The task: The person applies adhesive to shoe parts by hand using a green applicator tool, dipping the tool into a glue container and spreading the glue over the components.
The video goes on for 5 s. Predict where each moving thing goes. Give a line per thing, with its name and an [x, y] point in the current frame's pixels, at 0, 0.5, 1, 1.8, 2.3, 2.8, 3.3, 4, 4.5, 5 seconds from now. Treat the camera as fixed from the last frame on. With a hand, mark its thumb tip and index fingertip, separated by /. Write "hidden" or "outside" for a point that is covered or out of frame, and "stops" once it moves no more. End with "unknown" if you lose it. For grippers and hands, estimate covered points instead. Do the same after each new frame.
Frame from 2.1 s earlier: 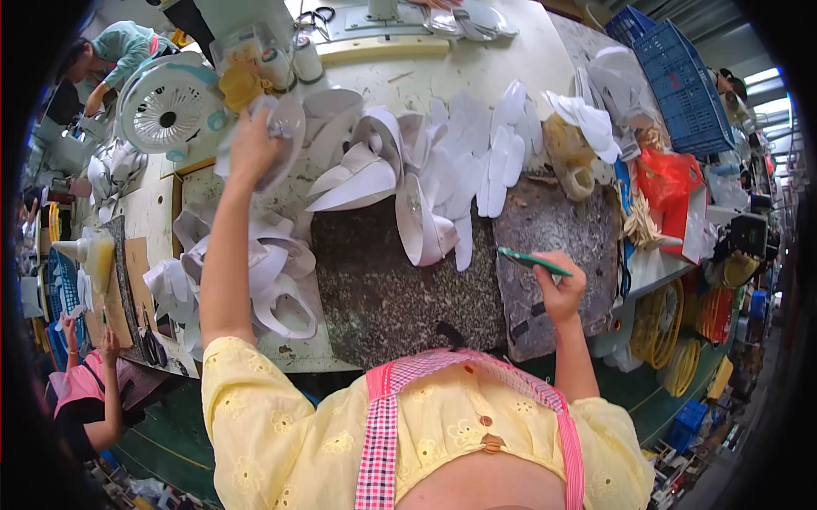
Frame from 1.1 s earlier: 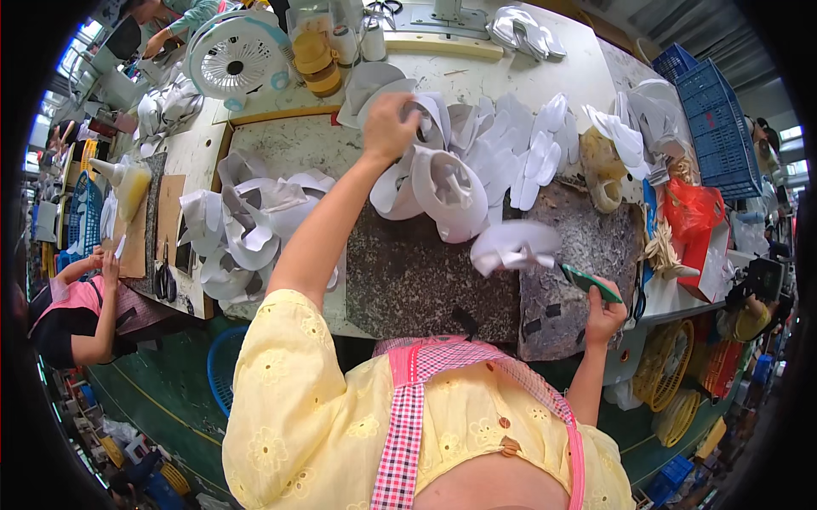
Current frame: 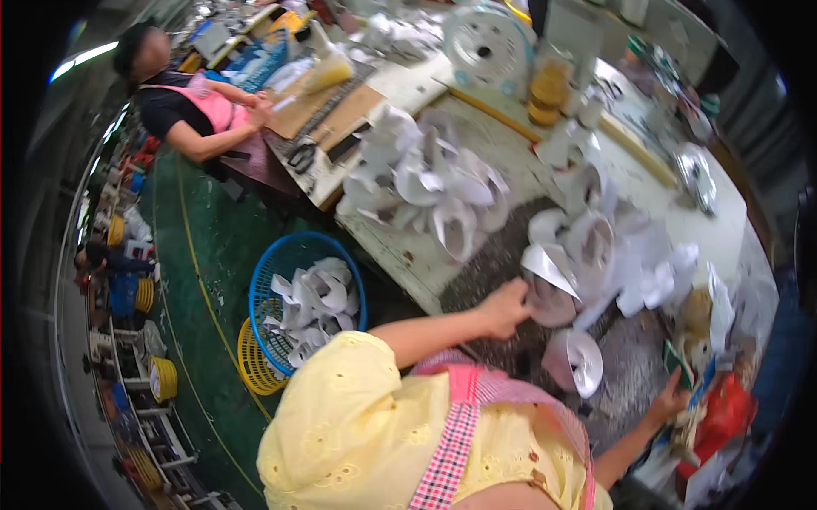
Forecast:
green glue brush: [679, 366] [663, 436] [649, 442] [630, 404] [635, 400] [617, 421] [602, 413] [600, 396] [587, 392] [592, 397]
white shoe upper: [573, 362] [573, 362] [573, 362] [576, 360] [595, 365] [573, 389] [579, 383] [569, 363] [558, 353] [564, 358]
left hand: [518, 316]/[534, 304] [549, 225]/[552, 214] [559, 243]/[565, 234] [556, 372]/[573, 365] [597, 342]/[600, 344] [570, 365]/[575, 363] [582, 404]/[570, 384] [566, 383]/[565, 370] [545, 379]/[549, 375] [585, 386]/[564, 366]
right hand: [681, 368]/[683, 363] [664, 441]/[668, 437] [654, 444]/[661, 439] [628, 404]/[632, 392] [626, 404]/[623, 399] [622, 417]/[613, 415] [604, 406]/[596, 399] [600, 390]/[592, 382] [584, 387]/[576, 379] [592, 386]/[588, 381]

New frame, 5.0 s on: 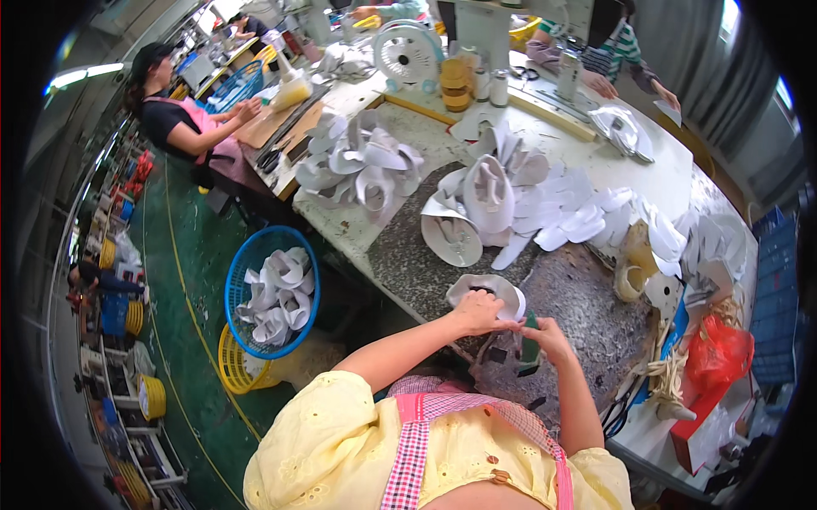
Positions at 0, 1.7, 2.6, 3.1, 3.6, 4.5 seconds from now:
green glue brush: [529, 342] hidden [520, 310] [595, 334] [533, 343] [533, 346]
left hand: [513, 324]/[492, 310] [483, 296]/[488, 286] [509, 315]/[525, 306] [508, 330]/[509, 310] [490, 314]/[489, 311] [521, 330]/[508, 298]

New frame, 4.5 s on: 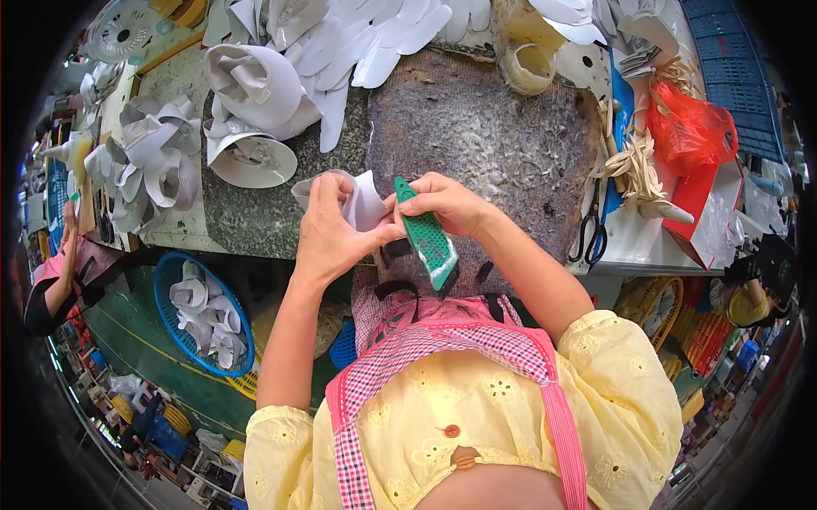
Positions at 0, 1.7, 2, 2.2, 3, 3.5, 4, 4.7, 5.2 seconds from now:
green glue brush: [425, 233] [614, 70] [521, 100] [437, 139] [450, 172] [532, 101] [598, 86] [429, 135] [427, 138]
white shoe upper: [345, 200] [399, 155] [380, 160] [385, 159] [382, 163] [379, 162] [397, 159] [404, 161] [383, 158]
left hand: [394, 224]/[349, 194] [405, 141]/[410, 149] [376, 144]/[390, 145] [371, 147]/[385, 150] [365, 152]/[378, 152] [359, 153]/[374, 154] [364, 143]/[389, 141] [343, 148]/[391, 136] [328, 147]/[374, 131]
right hand: [404, 207]/[392, 211] [614, 80]/[612, 67] [552, 103]/[547, 97] [451, 126]/[444, 122] [456, 168]/[452, 167] [538, 106]/[538, 108] [602, 82]/[598, 87] [439, 143]/[438, 132] [425, 147]/[421, 136]

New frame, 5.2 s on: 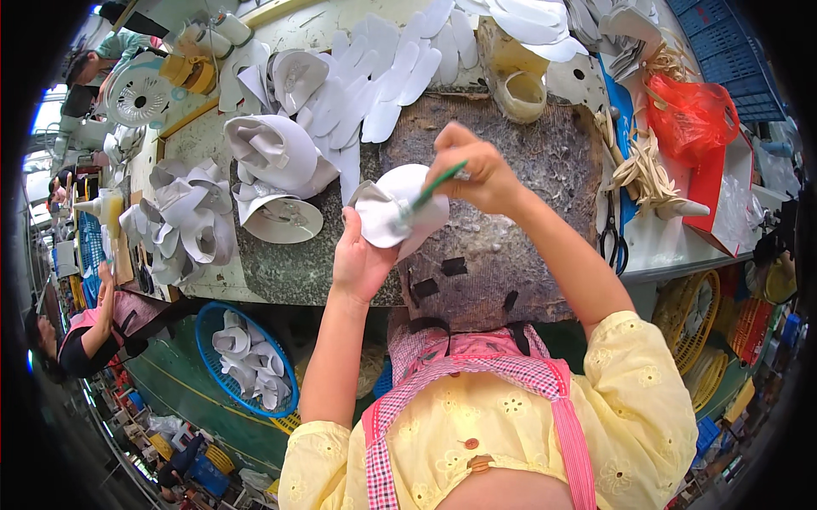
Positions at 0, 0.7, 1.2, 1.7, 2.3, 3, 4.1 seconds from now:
green glue brush: [431, 189] [545, 80] [570, 112] [528, 163] [454, 181] [444, 188] [456, 219]
white shoe upper: [398, 209] [370, 196] [371, 206] [402, 204] [398, 207] [388, 202] [381, 205]
left hand: [347, 205]/[386, 186] [409, 208]/[377, 204] [375, 246]/[376, 213] [412, 196]/[404, 216] [359, 180]/[415, 204] [329, 191]/[405, 196] [307, 202]/[382, 181]
right hand: [432, 197]/[426, 188] [550, 78]/[559, 75] [579, 107]/[580, 108] [553, 155]/[549, 154] [464, 177]/[461, 179] [445, 205]/[443, 200] [462, 222]/[459, 213]

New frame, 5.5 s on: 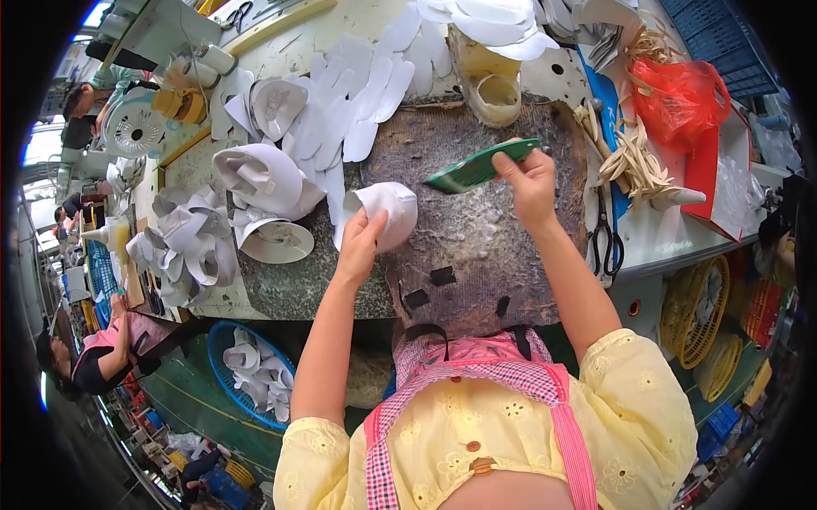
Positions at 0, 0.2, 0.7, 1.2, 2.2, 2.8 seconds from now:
green glue brush: [480, 167] [430, 201] [401, 215] [416, 252] [417, 206] [421, 249]
white shoe upper: [382, 214] [398, 235] [383, 236] [356, 241] [332, 259] [330, 258]
left hand: [377, 211]/[391, 205] [322, 227]/[397, 209] [284, 249]/[378, 203] [257, 272]/[339, 217] [231, 300]/[308, 236] [244, 343]/[308, 248]
right hand: [498, 152]/[496, 152] [448, 175]/[447, 175] [416, 225]/[412, 218] [424, 250]/[422, 244] [435, 211]/[419, 194] [433, 257]/[422, 240]

